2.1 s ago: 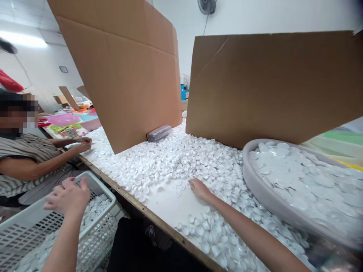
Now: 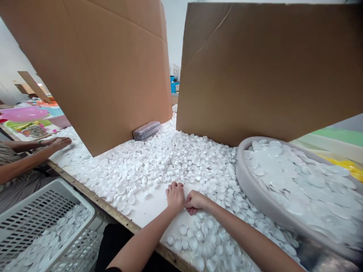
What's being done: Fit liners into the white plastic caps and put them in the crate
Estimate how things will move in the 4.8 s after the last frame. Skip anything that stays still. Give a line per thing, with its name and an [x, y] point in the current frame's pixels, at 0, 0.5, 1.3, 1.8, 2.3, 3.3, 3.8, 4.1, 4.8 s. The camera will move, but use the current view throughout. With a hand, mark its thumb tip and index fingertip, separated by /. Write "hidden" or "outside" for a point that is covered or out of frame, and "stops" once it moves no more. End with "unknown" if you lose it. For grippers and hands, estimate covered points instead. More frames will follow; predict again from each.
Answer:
white plastic cap: hidden hidden [173, 192] [181, 205] hidden hidden hidden hidden hidden
left hand: [182, 190]/[182, 186] [183, 194]/[181, 197] [170, 199]/[169, 195] [179, 199]/[177, 202] [183, 191]/[184, 188] [72, 189]/[67, 183] [169, 196]/[169, 193] [165, 194]/[167, 197] [181, 194]/[181, 191]
right hand: [185, 207]/[188, 209] [186, 206]/[186, 204] [183, 206]/[179, 198] [183, 205]/[182, 203] [184, 206]/[183, 204] [183, 177]/[185, 173] [189, 188]/[186, 183] [183, 210]/[179, 199] [183, 203]/[183, 205]

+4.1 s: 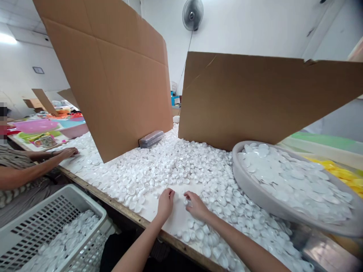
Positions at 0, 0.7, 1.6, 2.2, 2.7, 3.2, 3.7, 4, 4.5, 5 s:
left hand: [173, 192]/[174, 195] [187, 192]/[186, 190] [187, 193]/[187, 189] [153, 195]/[153, 189] [175, 200]/[177, 201] [180, 189]/[181, 191] [183, 190]/[181, 192] [185, 186]/[186, 182] [186, 188]/[187, 185] [84, 189]/[80, 187]
right hand: [190, 206]/[185, 197] [189, 201]/[189, 203] [187, 205]/[190, 207] [186, 185]/[185, 180] [185, 196]/[185, 199] [187, 190]/[186, 196] [187, 198]/[187, 195] [187, 198]/[187, 197] [186, 199]/[187, 198] [193, 182]/[194, 177]

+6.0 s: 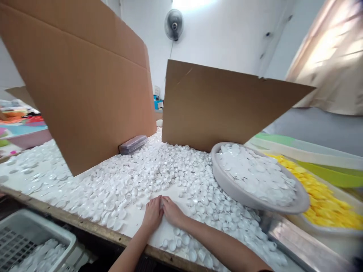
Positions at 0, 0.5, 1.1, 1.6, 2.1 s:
right hand: [165, 207]/[160, 197] [227, 168]/[240, 161] [222, 167]/[221, 159] [223, 168]/[221, 162] [223, 168]/[221, 162]

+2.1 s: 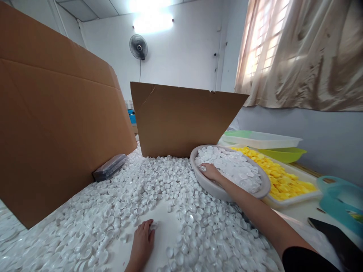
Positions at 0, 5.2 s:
left hand: [152, 230]/[153, 221] [153, 239]/[150, 232]
right hand: [202, 171]/[199, 166] [167, 221]/[166, 218]

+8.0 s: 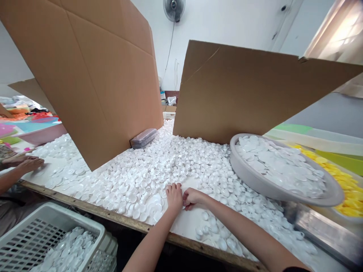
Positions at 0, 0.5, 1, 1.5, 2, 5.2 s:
left hand: [180, 191]/[180, 187] [182, 190]/[182, 187] [103, 200]/[99, 200] [168, 196]/[164, 193] [182, 198]/[181, 198] [135, 219]/[132, 214]
right hand: [185, 206]/[184, 203] [185, 207]/[184, 204] [197, 188]/[195, 185] [186, 204]/[182, 198] [185, 199]/[183, 200] [181, 187]/[176, 177]

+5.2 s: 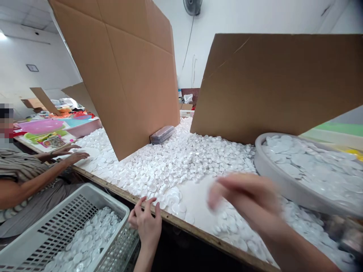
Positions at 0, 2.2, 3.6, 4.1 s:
left hand: [157, 204]/[155, 200] [202, 185]/[200, 181] [121, 193]/[123, 191] unknown
right hand: [202, 180]/[197, 171] [201, 195]/[208, 195] [201, 186]/[200, 177] [201, 185]/[200, 177]

